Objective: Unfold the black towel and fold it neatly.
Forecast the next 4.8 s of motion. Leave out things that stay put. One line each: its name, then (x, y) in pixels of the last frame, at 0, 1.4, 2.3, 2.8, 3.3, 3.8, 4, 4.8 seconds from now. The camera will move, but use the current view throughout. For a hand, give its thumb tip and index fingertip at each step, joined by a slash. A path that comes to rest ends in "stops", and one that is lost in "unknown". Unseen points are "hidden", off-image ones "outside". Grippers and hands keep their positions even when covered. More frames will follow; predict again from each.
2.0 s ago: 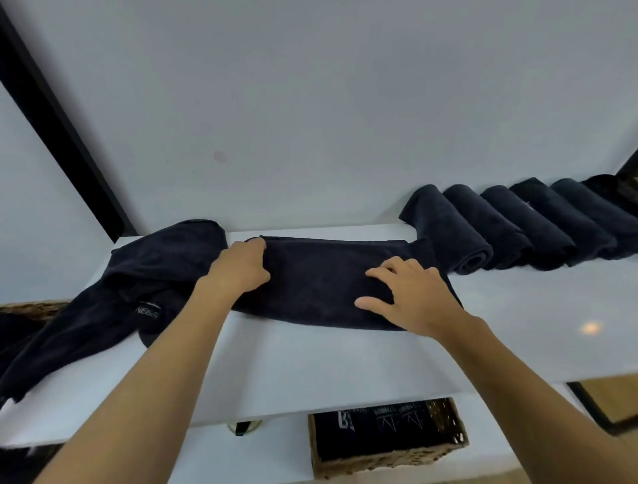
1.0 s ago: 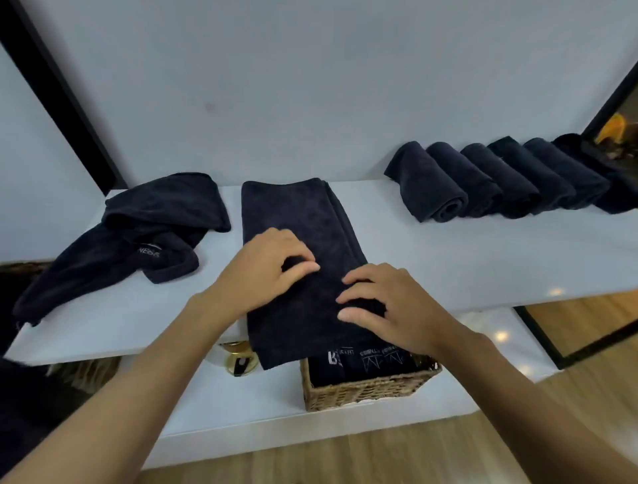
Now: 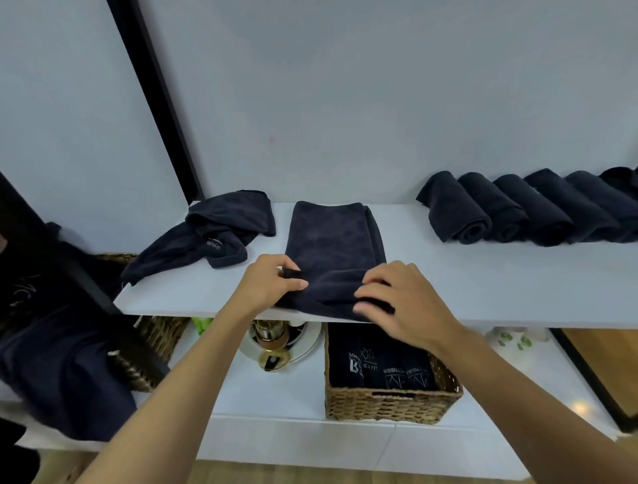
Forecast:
dark navy towel: (334, 259) (331, 255) (337, 259) (343, 256) (336, 250) (328, 241) (334, 234) (416, 233)
left hand: (308, 284)/(300, 274) (303, 264)/(313, 262) (304, 241)/(305, 238) (309, 244)/(310, 229) (311, 208)/(311, 212) (319, 201)/(312, 207) (321, 187)/(305, 191) (403, 193)/(407, 208)
right hand: (357, 304)/(355, 293) (351, 271)/(346, 259) (352, 239)/(352, 238) (344, 235)/(347, 235) (344, 220)/(344, 217) (328, 213)/(337, 204) (339, 218)/(346, 199) (418, 195)/(430, 194)

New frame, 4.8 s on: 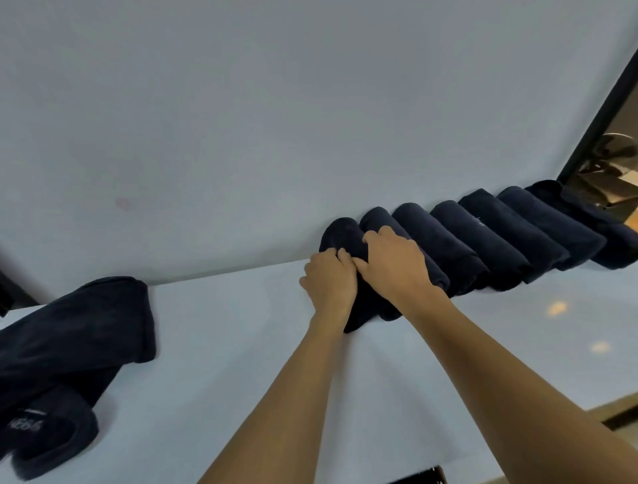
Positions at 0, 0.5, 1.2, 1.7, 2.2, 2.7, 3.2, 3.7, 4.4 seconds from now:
dark navy towel: (354, 264) (368, 267) stops
dark navy towel: (65, 359) (65, 359) (65, 352) (67, 312) (229, 306) (374, 377) (342, 320) (202, 114) (79, 200)
left hand: (334, 249)/(342, 266) (286, 273)/(299, 277) outside outside unknown
right hand: (353, 251)/(366, 245) (293, 250)/(286, 225) (24, 414)/(23, 389) outside unknown

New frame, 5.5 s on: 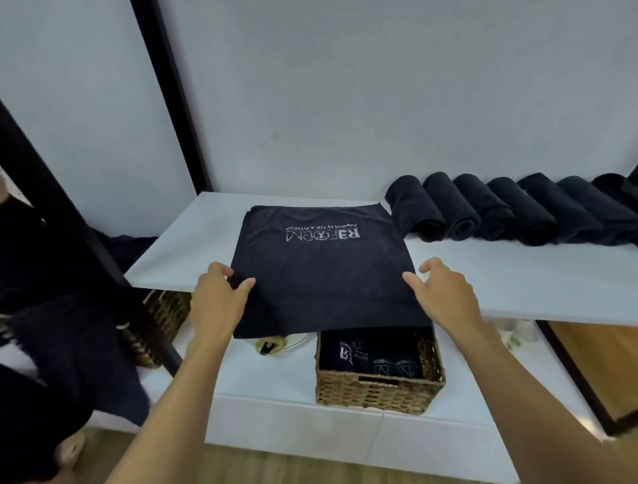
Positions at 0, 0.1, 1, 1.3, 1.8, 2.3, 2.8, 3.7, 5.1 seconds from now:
dark navy towel: (324, 269) (322, 271) (313, 233) (303, 168) (280, 100) (273, 78) (289, 89) (301, 256) (309, 245)
left hand: (252, 275)/(230, 274) (250, 288)/(229, 289) (178, 188)/(180, 193) (126, 8)/(124, 7) outside outside outside (195, 239)/(197, 239) (283, 227)/(282, 216)
right hand: (408, 272)/(423, 272) (408, 282)/(429, 293) (443, 165)/(445, 167) outside outside outside outside (399, 220)/(393, 220) (333, 252)/(350, 239)

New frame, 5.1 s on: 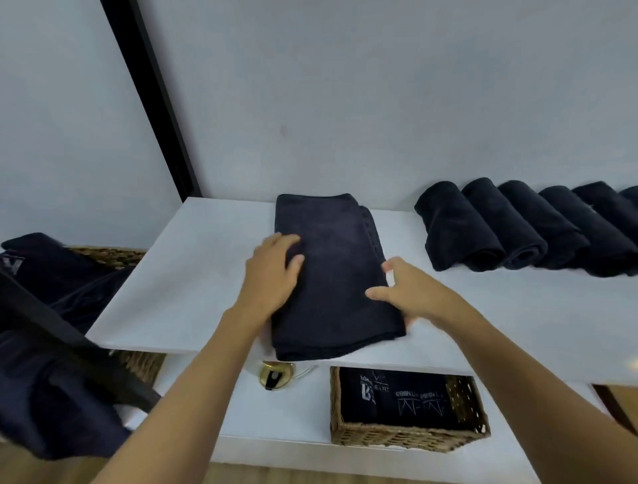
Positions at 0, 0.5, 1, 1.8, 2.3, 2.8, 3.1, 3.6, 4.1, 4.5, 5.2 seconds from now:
dark navy towel: (332, 277) (325, 276) (330, 263) (340, 263) (338, 261) (341, 259) (343, 260) (341, 257) (342, 271) (345, 262) (354, 259)
left hand: (299, 255)/(296, 238) (282, 378)/(305, 350) (299, 331)/(309, 320) (308, 307)/(301, 298) (312, 314)/(301, 306) (303, 287)/(313, 293) (319, 296)/(309, 286) (306, 273)/(311, 277) (314, 287)/(316, 263) (327, 280)/(329, 244) (338, 252)/(334, 231)
right hand: (367, 291)/(382, 268) (374, 349)/(367, 324) (391, 332)/(379, 316) (384, 344)/(360, 329) (372, 314)/(354, 307) (369, 310)/(363, 295) (370, 296)/(362, 285) (372, 297)/(365, 271) (370, 280)/(367, 269) (371, 273)/(366, 259) (368, 239)/(366, 242)

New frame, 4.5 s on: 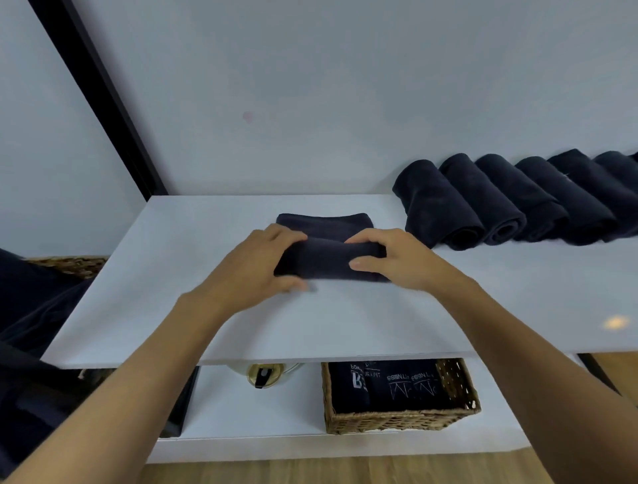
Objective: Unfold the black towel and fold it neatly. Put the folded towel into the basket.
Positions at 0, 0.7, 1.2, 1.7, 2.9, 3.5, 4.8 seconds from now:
dark navy towel: (327, 251) (339, 241) (328, 219) (395, 197) (405, 217) stops
woven wicker basket: (399, 397) (399, 397) (399, 397) (399, 397) (399, 397) (400, 383) outside
left hand: (304, 273)/(304, 235) (314, 242)/(309, 220) (308, 200)/(272, 183) (389, 189)/(373, 178) (397, 264)/(401, 246) (359, 384)/(348, 367) outside
right hand: (350, 262)/(344, 248) (345, 226)/(344, 229) (340, 229)/(352, 210) (401, 188)/(418, 197) (435, 271)/(429, 254) (459, 378)/(454, 366) outside

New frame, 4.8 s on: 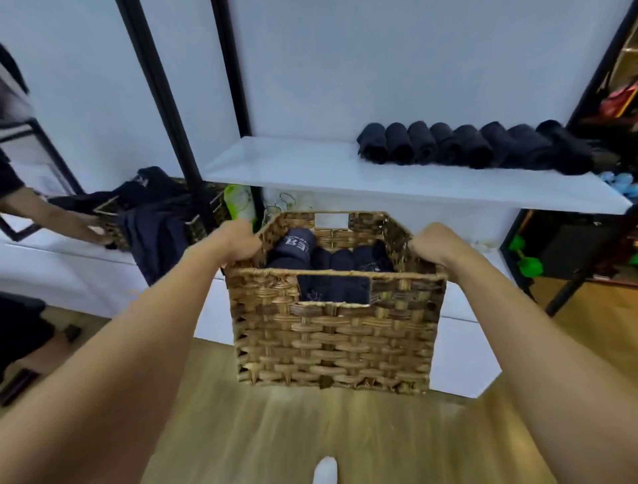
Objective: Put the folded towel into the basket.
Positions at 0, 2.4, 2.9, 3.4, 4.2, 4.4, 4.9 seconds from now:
dark navy towel: (399, 144) (399, 144) (399, 144) (399, 144) (392, 135) (374, 83) (319, 130)
dark navy towel: (373, 143) (378, 75) (298, 109) stops
woven wicker basket: (334, 299) (285, 113) stops
right hand: (418, 247)/(423, 248) (375, 59)/(374, 74) (291, 111)/(298, 115) (314, 94)/(311, 95) (396, 110)/(393, 118) (373, 60)/(375, 59) (321, 102)/(322, 101)

